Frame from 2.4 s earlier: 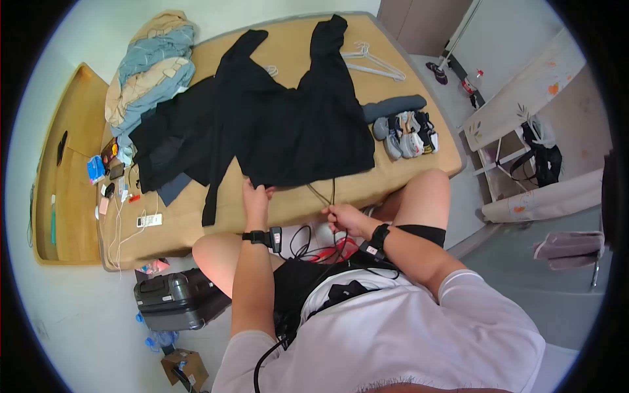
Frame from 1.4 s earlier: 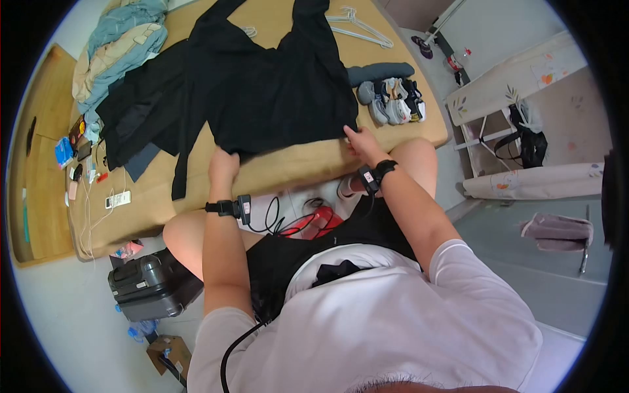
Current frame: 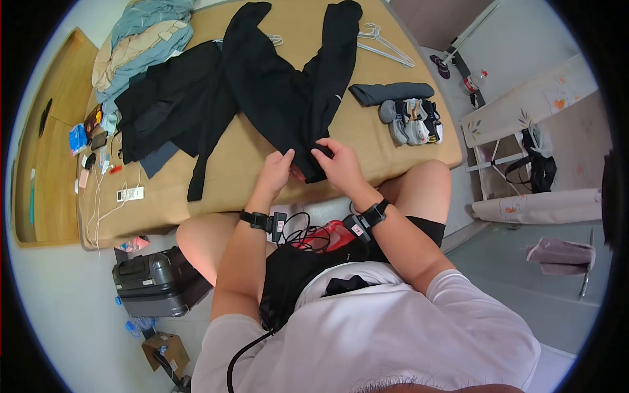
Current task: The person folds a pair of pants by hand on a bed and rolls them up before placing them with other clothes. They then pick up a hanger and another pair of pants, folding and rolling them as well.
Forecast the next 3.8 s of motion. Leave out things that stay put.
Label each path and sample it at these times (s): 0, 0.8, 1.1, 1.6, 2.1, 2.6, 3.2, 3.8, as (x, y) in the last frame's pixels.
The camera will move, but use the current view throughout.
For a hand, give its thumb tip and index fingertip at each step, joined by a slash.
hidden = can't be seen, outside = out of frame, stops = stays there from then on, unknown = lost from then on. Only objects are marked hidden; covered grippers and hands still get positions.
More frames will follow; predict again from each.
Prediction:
black pants with small white logo: (298, 98) (298, 100) (325, 116) (405, 134) (412, 140) (416, 145) (402, 158) (466, 129)
left hand: (293, 149)/(302, 163) (293, 149)/(309, 162) (305, 163)/(317, 170) (323, 147)/(322, 147) (362, 95)/(357, 105) (346, 94)/(348, 98) (313, 121)/(314, 128) (290, 90)/(296, 92)
right hand: (316, 152)/(319, 144) (313, 175)/(317, 160) (390, 183)/(385, 166) (520, 211)/(519, 200) (522, 228)/(523, 217) (519, 223)/(520, 212) (507, 221)/(508, 208) (592, 173)/(595, 164)

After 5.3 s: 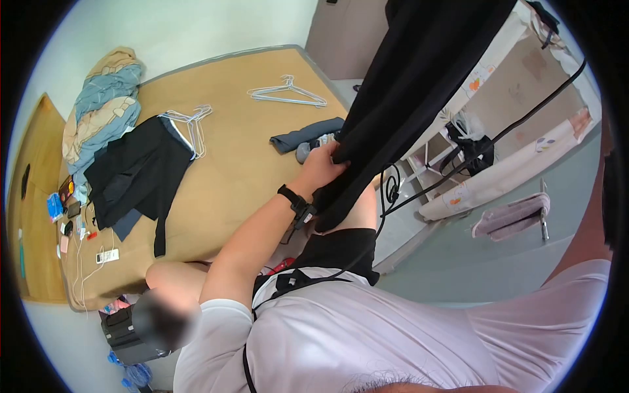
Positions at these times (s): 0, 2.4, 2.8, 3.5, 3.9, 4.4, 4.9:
black pants with small white logo: hidden hidden (316, 115) (274, 191) (253, 194) (248, 187) (237, 191)

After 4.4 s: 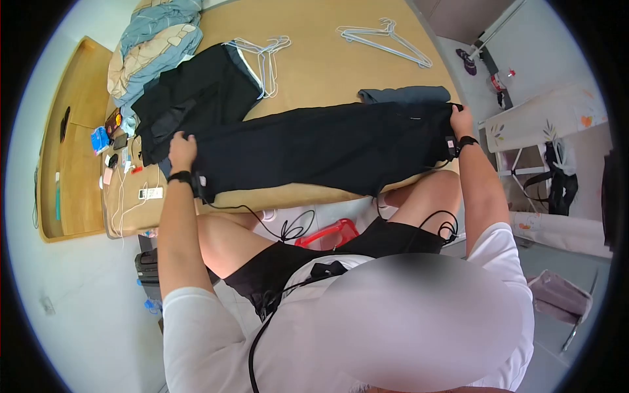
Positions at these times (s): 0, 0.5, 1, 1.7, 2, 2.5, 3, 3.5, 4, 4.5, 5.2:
black pants with small white logo: (319, 147) (307, 147) (309, 147) (315, 144) (308, 144) (312, 148) (330, 143) (327, 145) (334, 141) stops
left hand: (191, 135)/(182, 133) (209, 170)/(195, 171) (177, 158)/(172, 164) (166, 141)/(164, 140) (199, 143)/(195, 142) (293, 170)/(293, 153) (234, 133)/(222, 123) (316, 192)/(317, 178) (330, 167)/(329, 162) (332, 153)/(325, 161) (340, 189)/(342, 164)
right hand: (455, 105)/(463, 105) (451, 135)/(465, 131) (456, 184)/(462, 172) (438, 191)/(439, 186) (438, 189)/(440, 186) (432, 192)/(437, 187) (431, 195)/(437, 187) (384, 195)/(387, 191) (378, 186)/(383, 170) (371, 179)/(375, 173) (387, 195)/(394, 194)

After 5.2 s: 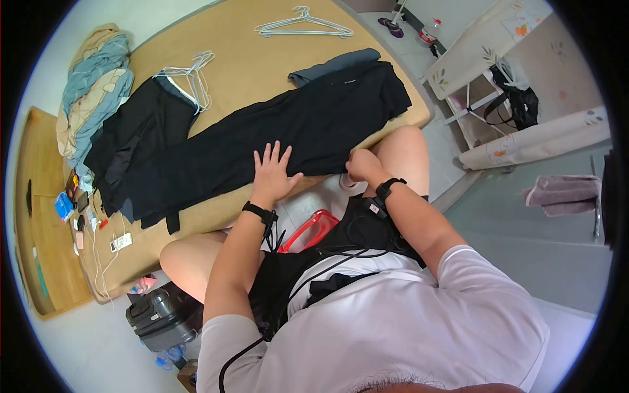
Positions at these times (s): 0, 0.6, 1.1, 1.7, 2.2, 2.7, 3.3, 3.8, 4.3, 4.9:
black pants with small white logo: (278, 131) (254, 136) (245, 147) (279, 139) (290, 136) (292, 134) (276, 138) (279, 114) (257, 51) (274, 75)
left hand: (298, 173)/(291, 147) (273, 160)/(263, 142) (169, 194)/(179, 200) (170, 192)/(177, 192) (170, 200)/(180, 201) (170, 201)/(179, 199) (151, 191)/(160, 187) (108, 107)/(110, 106) (140, 43)/(136, 43) (262, 100)/(264, 104)
right hand: (349, 165)/(356, 163) (349, 141)/(352, 144) (347, 135)/(345, 140) (377, 107)/(373, 115) (400, 100)/(400, 102) (406, 100)/(403, 103) (405, 96)/(401, 99) (413, 97)/(409, 96) (345, 127)/(342, 124) (342, 130)/(334, 127)

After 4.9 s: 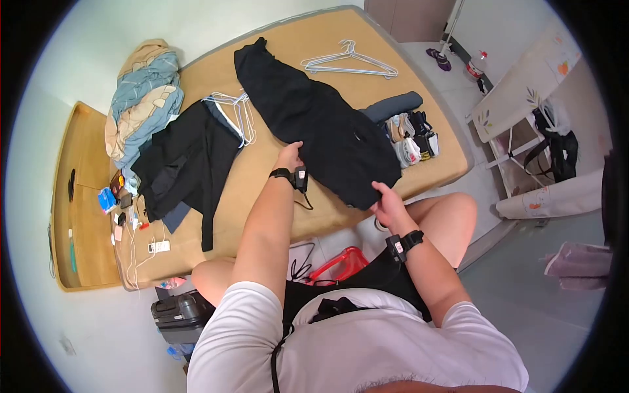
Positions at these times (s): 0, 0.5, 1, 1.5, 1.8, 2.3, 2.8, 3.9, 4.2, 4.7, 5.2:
black pants with small white logo: (314, 120) (291, 148) (291, 156) stops
left hand: (304, 142)/(305, 144) (259, 186)/(254, 183) (313, 253)/(305, 236) (306, 242)/(310, 228) (304, 237)/(304, 225) (311, 237)/(303, 221) (305, 231)/(301, 221) (299, 227)/(296, 222) (297, 223)/(294, 219) (295, 222)/(292, 220) (301, 232)/(300, 225)
right hand: (374, 184)/(367, 179) (335, 228)/(332, 226) (337, 223)/(330, 223) (328, 241)/(330, 247) (343, 242)/(332, 223) (345, 226)/(332, 211) (343, 226)/(333, 213) (340, 215)/(340, 210) (339, 207)/(339, 203) (339, 226)/(326, 221) (343, 219)/(329, 210)

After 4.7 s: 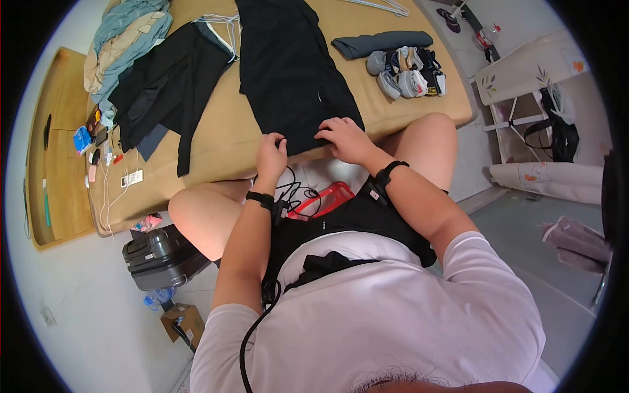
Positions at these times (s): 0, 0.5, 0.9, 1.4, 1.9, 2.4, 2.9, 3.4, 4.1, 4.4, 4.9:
left hand: (284, 140)/(282, 137) (291, 150)/(291, 141) (289, 149)/(287, 135) (275, 136)/(269, 132) (265, 136)/(263, 143) (260, 139)/(261, 147) (264, 137)/(261, 135) (289, 148)/(288, 129) (274, 146)/(270, 132) (263, 137)/(261, 137) (259, 135)/(257, 144)
right hand: (335, 146)/(321, 138) (340, 139)/(325, 127) (338, 133)/(330, 118) (341, 120)/(344, 111) (341, 115)/(348, 112) (344, 113)/(351, 112) (347, 112)/(348, 107) (335, 138)/(323, 123) (341, 126)/(340, 115) (338, 117)/(345, 111) (341, 112)/(349, 109)

